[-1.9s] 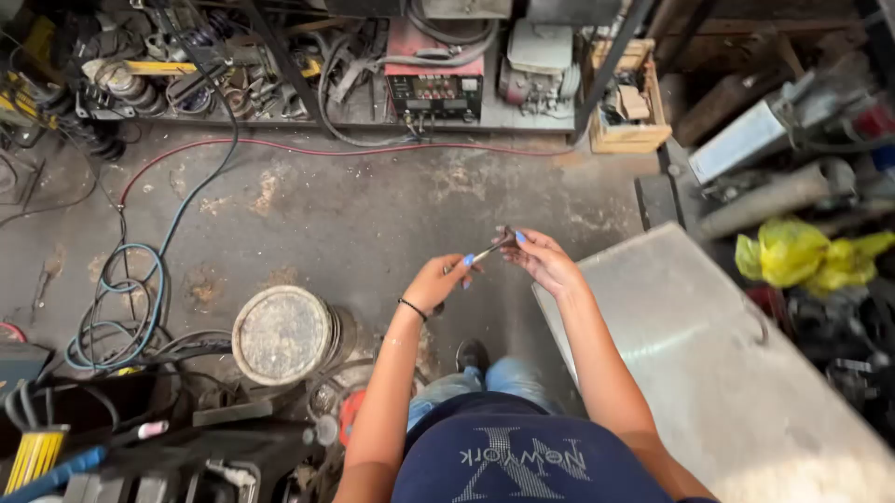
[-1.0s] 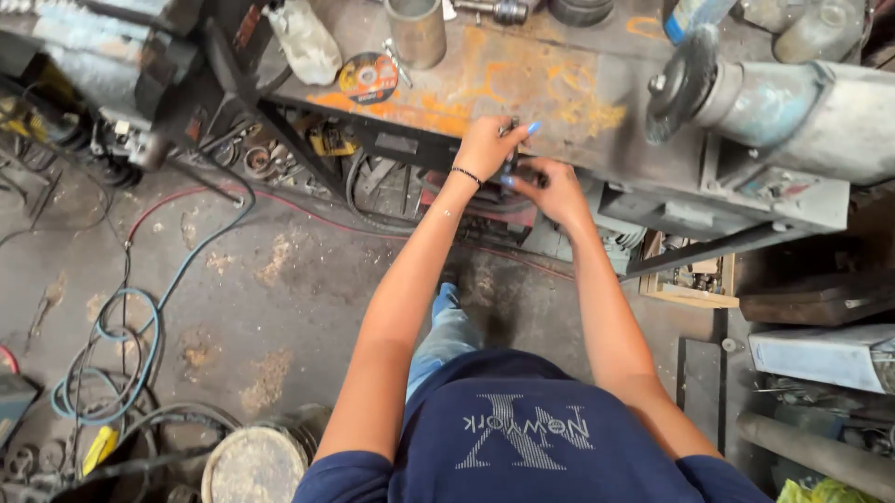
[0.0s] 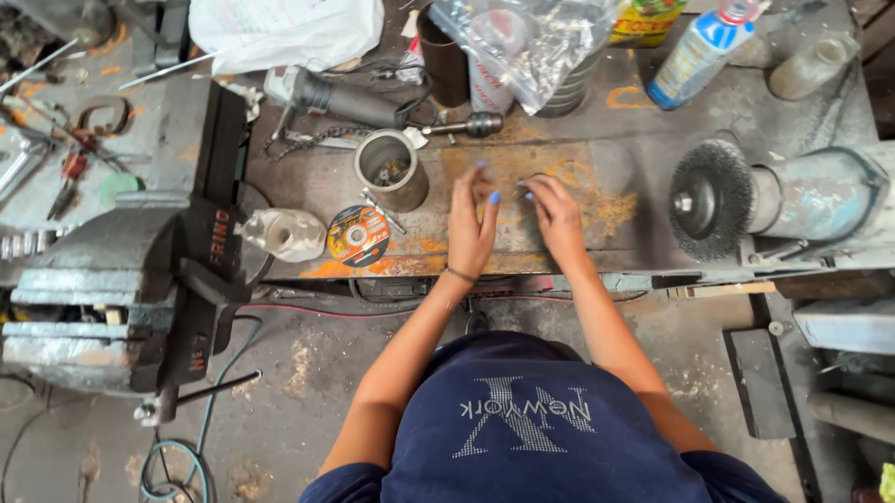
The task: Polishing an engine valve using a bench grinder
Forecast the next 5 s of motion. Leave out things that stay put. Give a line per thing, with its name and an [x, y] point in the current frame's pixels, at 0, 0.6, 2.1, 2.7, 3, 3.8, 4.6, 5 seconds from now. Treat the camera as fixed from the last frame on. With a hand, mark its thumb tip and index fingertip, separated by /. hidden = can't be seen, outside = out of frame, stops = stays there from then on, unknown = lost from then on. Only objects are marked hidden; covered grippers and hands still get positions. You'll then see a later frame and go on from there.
engine valve with shiny stem: [529, 191] [730, 306] [700, 311] [674, 283] [678, 266] [671, 264] [654, 262] [665, 269]
engine valve with dark head: [466, 182] [449, 197] stops
left hand: [494, 193]/[481, 163] [683, 315]/[673, 306] [676, 319]/[672, 311] [635, 287]/[629, 281] [639, 271]/[627, 266] [632, 269]/[622, 262] [616, 266]/[612, 257] [628, 269]/[628, 258]
right hand: [533, 197]/[524, 184] [767, 316]/[786, 293] [715, 352]/[701, 332] [696, 297]/[702, 276] [721, 270]/[712, 261] [715, 266]/[732, 248] [691, 267]/[721, 259] [692, 288]/[715, 254]

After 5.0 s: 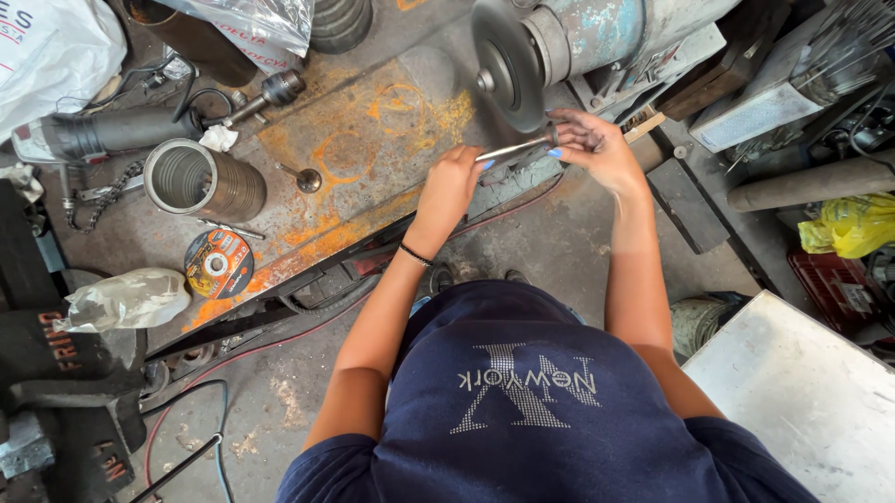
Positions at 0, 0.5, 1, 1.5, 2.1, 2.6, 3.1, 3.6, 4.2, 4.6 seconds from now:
engine valve with shiny stem: [519, 147] [531, 132] [524, 136] [510, 142] [527, 138] [527, 133] [510, 139] [501, 147] [505, 146] [519, 148]
left hand: [486, 163]/[484, 153] [495, 152]/[495, 146] [489, 155]/[486, 152] [474, 158]/[475, 151] [492, 161]/[497, 153] [491, 152]/[495, 142] [475, 155]/[480, 146] [464, 160]/[470, 152] [462, 158]/[470, 147] [474, 161]/[476, 146]
right hand: [550, 154]/[556, 110] [565, 132]/[567, 100] [555, 133]/[584, 109] [543, 145]/[571, 113] [554, 144]/[565, 106] [553, 128]/[559, 131] [542, 140]/[543, 141] [533, 152]/[534, 153] [512, 172]/[514, 182] [493, 154]/[489, 151]

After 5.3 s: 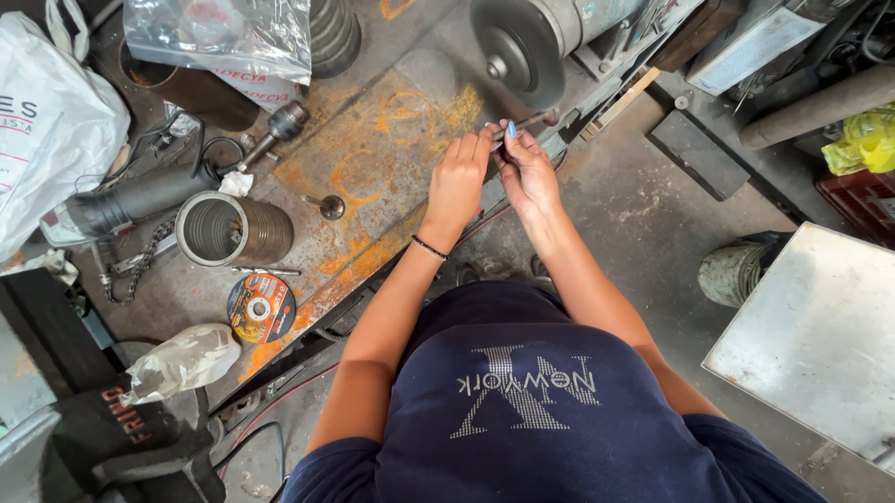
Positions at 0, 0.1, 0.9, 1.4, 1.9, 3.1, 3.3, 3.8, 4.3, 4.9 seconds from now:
engine valve with shiny stem: [529, 124] [529, 124] [528, 125] [536, 134] [532, 122] [548, 148] [540, 145] [553, 138] [560, 138] [553, 141]
left hand: [493, 148]/[485, 135] [495, 145]/[484, 132] [485, 137]/[484, 140] [502, 163]/[497, 153] [486, 132]/[487, 136] [525, 195]/[524, 187] [544, 195]/[546, 194] [555, 198]/[558, 199] [563, 194]/[566, 193] [562, 196]/[565, 193]
right hand: [508, 130]/[501, 126] [508, 127]/[502, 126] [502, 127]/[501, 136] [517, 147]/[509, 132] [514, 124]/[508, 121] [529, 159]/[532, 151] [539, 161]/[539, 150] [550, 157]/[550, 143] [561, 158]/[560, 144] [557, 162]/[555, 148]

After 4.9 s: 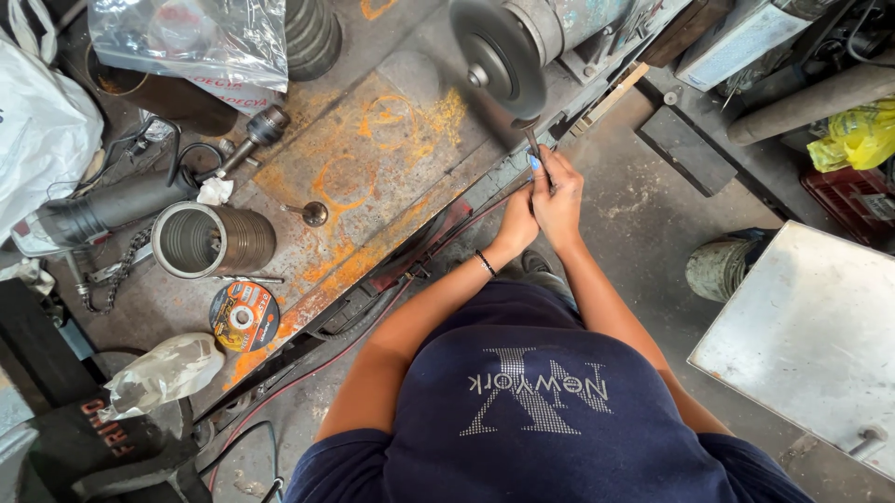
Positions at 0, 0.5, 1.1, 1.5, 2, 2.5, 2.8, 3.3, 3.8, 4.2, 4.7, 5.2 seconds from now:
left hand: [542, 195]/[545, 192] [540, 197]/[543, 193] [541, 196]/[543, 191] [541, 194]/[544, 189] [540, 192]/[543, 187] [544, 193]/[546, 186] [544, 193]/[546, 186] [542, 195]/[544, 186] [543, 197]/[545, 188] [544, 194]/[546, 184] [543, 191]/[544, 181] [530, 180]/[532, 166]

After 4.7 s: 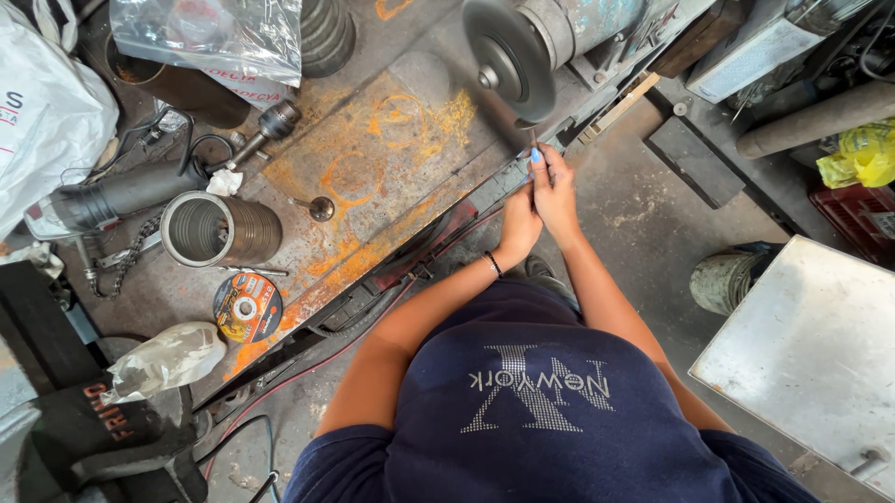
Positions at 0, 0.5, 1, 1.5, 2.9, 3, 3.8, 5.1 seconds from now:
engine valve with shiny stem: [533, 138] [546, 154] [541, 133] [542, 128] [534, 131] [535, 130] [531, 144] [522, 129]
left hand: [548, 194]/[550, 185] [536, 182]/[538, 169] [548, 163]/[538, 145] [537, 154]/[532, 146] [528, 154]/[529, 150] [529, 155]/[528, 151] [536, 158]/[525, 153] [513, 141]/[516, 139]
right hand: [536, 155]/[527, 147] [554, 160]/[551, 149] [543, 148]/[534, 137] [546, 143]/[536, 134] [540, 142]/[529, 136] [541, 144]/[528, 144] [509, 181]/[509, 174] [492, 162]/[497, 160]

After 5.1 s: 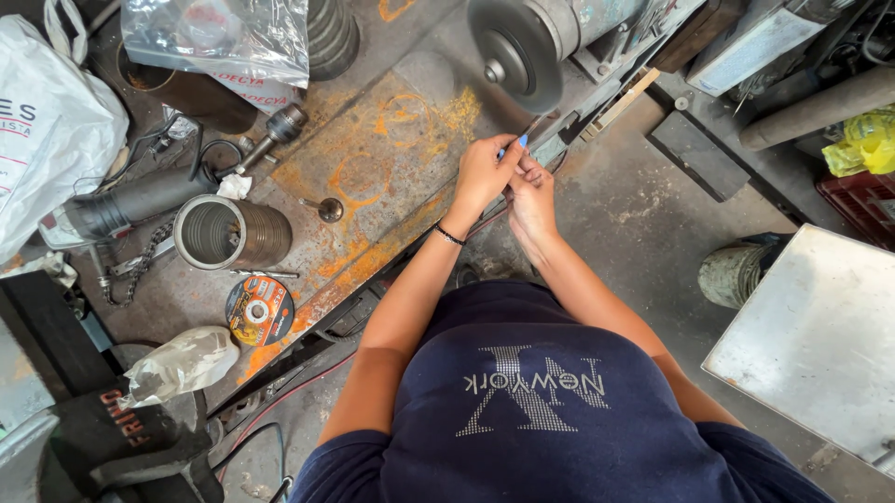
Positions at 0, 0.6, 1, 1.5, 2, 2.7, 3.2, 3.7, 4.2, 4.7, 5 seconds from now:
engine valve with shiny stem: [531, 131] [543, 130] [542, 131] [544, 132] [557, 146] [547, 125] [542, 124] [544, 124] [553, 122] [550, 127] [544, 123]
left hand: [524, 143]/[526, 141] [527, 149]/[527, 141] [526, 150]/[525, 144] [526, 149]/[527, 149] [533, 159]/[534, 154] [523, 151]/[515, 149] [517, 151]/[514, 148] [519, 151]/[517, 145] [528, 150]/[525, 146] [523, 148]/[519, 176] [516, 145]/[519, 170]
right hand: [502, 165]/[507, 163] [505, 168]/[510, 171] [502, 166]/[506, 166] [497, 169]/[500, 164] [570, 166]/[578, 114] [576, 128]/[572, 95] [572, 115]/[588, 94] [573, 116]/[588, 92] [584, 112]/[597, 89] [577, 123]/[582, 92] [574, 111]/[579, 111]

